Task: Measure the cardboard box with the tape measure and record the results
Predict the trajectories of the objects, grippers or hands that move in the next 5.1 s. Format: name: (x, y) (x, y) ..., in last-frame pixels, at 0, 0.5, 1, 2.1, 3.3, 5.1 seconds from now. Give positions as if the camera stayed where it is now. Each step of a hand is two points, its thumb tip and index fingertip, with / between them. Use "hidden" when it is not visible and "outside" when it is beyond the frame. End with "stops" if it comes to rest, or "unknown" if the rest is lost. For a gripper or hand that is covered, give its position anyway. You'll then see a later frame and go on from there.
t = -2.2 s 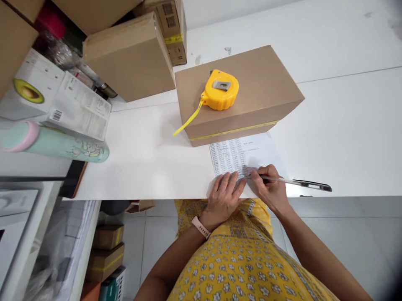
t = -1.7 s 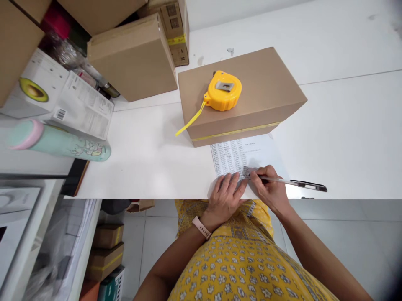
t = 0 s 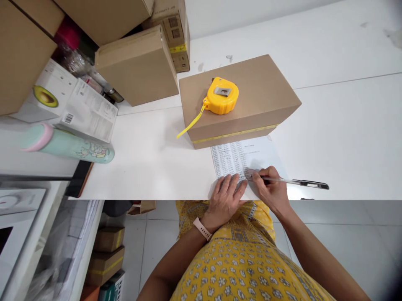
yellow tape measure: (222, 95) (222, 95) (222, 95) (222, 95) (218, 99) (165, 106)
cardboard box with yellow tape stripe: (237, 102) (237, 102) (237, 102) (237, 102) (237, 102) (233, 111)
black and clear pen: (288, 181) (288, 182) (290, 183) (295, 186) hidden hidden
left hand: (249, 200)/(244, 181) (248, 200)/(244, 181) (249, 200)/(244, 181) (249, 200)/(244, 181) (232, 116)/(213, 87) (155, 87)/(167, 95)
right hand: (252, 172)/(259, 180) (253, 171)/(260, 180) (253, 172)/(260, 180) (254, 172)/(261, 179) (274, 158)/(267, 148) (275, 72)/(269, 85)

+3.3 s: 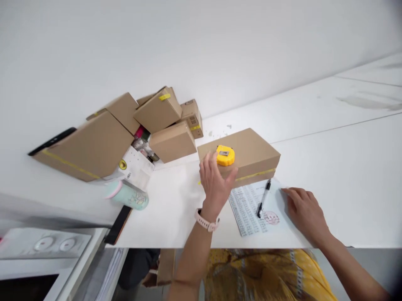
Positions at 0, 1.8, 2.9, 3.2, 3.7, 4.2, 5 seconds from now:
yellow tape measure: (225, 156) (190, 161) (244, 170) (246, 174) (249, 177) (253, 175) (265, 192)
cardboard box with yellow tape stripe: (241, 159) (237, 162) (233, 163) stops
left hand: (233, 167)/(218, 153) (186, 153)/(192, 156) (244, 161)/(247, 165) (247, 166)/(249, 169) (248, 169)/(252, 171) (253, 167)/(252, 169) (270, 190)/(263, 184)
right hand: (288, 198)/(279, 189) (258, 138)/(259, 143) (239, 133)/(237, 136) (235, 137)/(230, 133) (229, 135)/(224, 135) (228, 135)/(223, 132) (226, 135)/(224, 136)

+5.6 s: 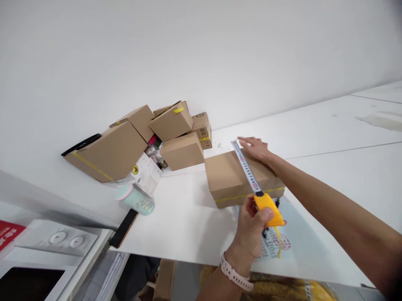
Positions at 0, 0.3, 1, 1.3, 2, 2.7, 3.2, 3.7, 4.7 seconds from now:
yellow tape measure: (269, 210) (212, 211) (208, 176) (245, 202) (237, 205) (237, 206) (236, 207) (221, 211) (247, 250)
cardboard box with yellow tape stripe: (242, 177) (242, 177) (244, 163) (241, 159) (240, 154) (240, 156) (240, 156) (240, 165) (244, 179)
left hand: (276, 211)/(267, 199) (219, 217)/(208, 199) (213, 177)/(206, 170) (252, 209)/(244, 188) (242, 209)/(240, 194) (240, 211)/(240, 195) (240, 213)/(239, 196) (218, 221)/(221, 196) (248, 272)/(234, 214)
right hand: (241, 141)/(238, 140) (301, 150)/(289, 155) (259, 143)/(264, 140) (257, 141)/(260, 140) (254, 145)/(239, 131) (253, 145)/(238, 135) (253, 146)/(238, 136) (258, 153)/(244, 143) (274, 241)/(267, 243)

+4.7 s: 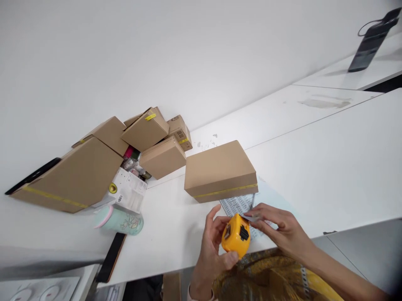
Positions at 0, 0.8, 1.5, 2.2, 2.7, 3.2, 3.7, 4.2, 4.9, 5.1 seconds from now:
yellow tape measure: (236, 237) (208, 165) (211, 161) stops
cardboard box with yellow tape stripe: (220, 172) (220, 172) (222, 166) stops
black and clear pen: (252, 201) (267, 202) (279, 203) (291, 219) (295, 211) (291, 217) (290, 219) stops
left hand: (238, 257)/(219, 207) (221, 179)/(212, 161) (238, 184)/(228, 166) (273, 249)/(266, 230) stops
right hand: (253, 221)/(249, 225) (265, 203)/(264, 204) (284, 207)/(274, 204) (267, 207)/(273, 209) (265, 210)/(271, 215) (263, 216)/(274, 224) stops

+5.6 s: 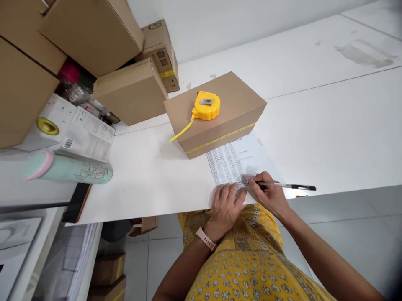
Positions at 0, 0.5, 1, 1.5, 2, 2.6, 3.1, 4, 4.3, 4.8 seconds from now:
yellow tape measure: (207, 105) (207, 105) (207, 105) (207, 105) (207, 105) (207, 105) (207, 105) (206, 106) (225, 124) (203, 127)
black and clear pen: (281, 185) (280, 185) (283, 185) (281, 183) (283, 184) (283, 183) (282, 183) (261, 173) stops
left hand: (248, 203)/(244, 188) (247, 203)/(244, 188) (247, 203)/(244, 188) (247, 203)/(244, 188) (247, 203)/(244, 188) (247, 203)/(244, 188) (247, 204)/(244, 189) (217, 114)/(199, 92) (227, 117)/(229, 115) (196, 126)/(207, 123)
right hand: (249, 180)/(256, 187) (249, 179)/(256, 187) (249, 178)/(258, 186) (249, 179)/(258, 187) (250, 179)/(258, 186) (249, 178)/(257, 184) (249, 178)/(257, 186) (269, 158)/(261, 152) (281, 147)/(268, 146) (278, 78)/(269, 100)

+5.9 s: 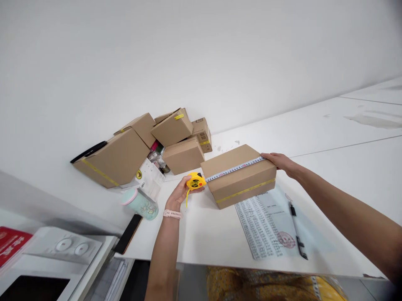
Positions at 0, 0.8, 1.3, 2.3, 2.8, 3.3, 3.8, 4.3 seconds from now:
yellow tape measure: (196, 181) (197, 184) (240, 241) (251, 195) (251, 197) (211, 201) (223, 201) (262, 221)
cardboard box with yellow tape stripe: (239, 176) (239, 176) (235, 178) (235, 178) (235, 178) (240, 176) (248, 167) (248, 169)
left hand: (192, 176)/(199, 175) (194, 179)/(201, 179) (241, 255)/(247, 226) (252, 185)/(251, 188) (253, 190)/(251, 190) (214, 199)/(208, 190) (233, 205)/(220, 187) (272, 226)/(260, 208)
right hand: (259, 155)/(263, 160) (257, 154)/(266, 159) (248, 145)/(251, 152) (229, 156)/(223, 154) (228, 152)/(225, 148) (272, 156)/(265, 157) (256, 141)/(254, 146) (261, 147)/(244, 142)

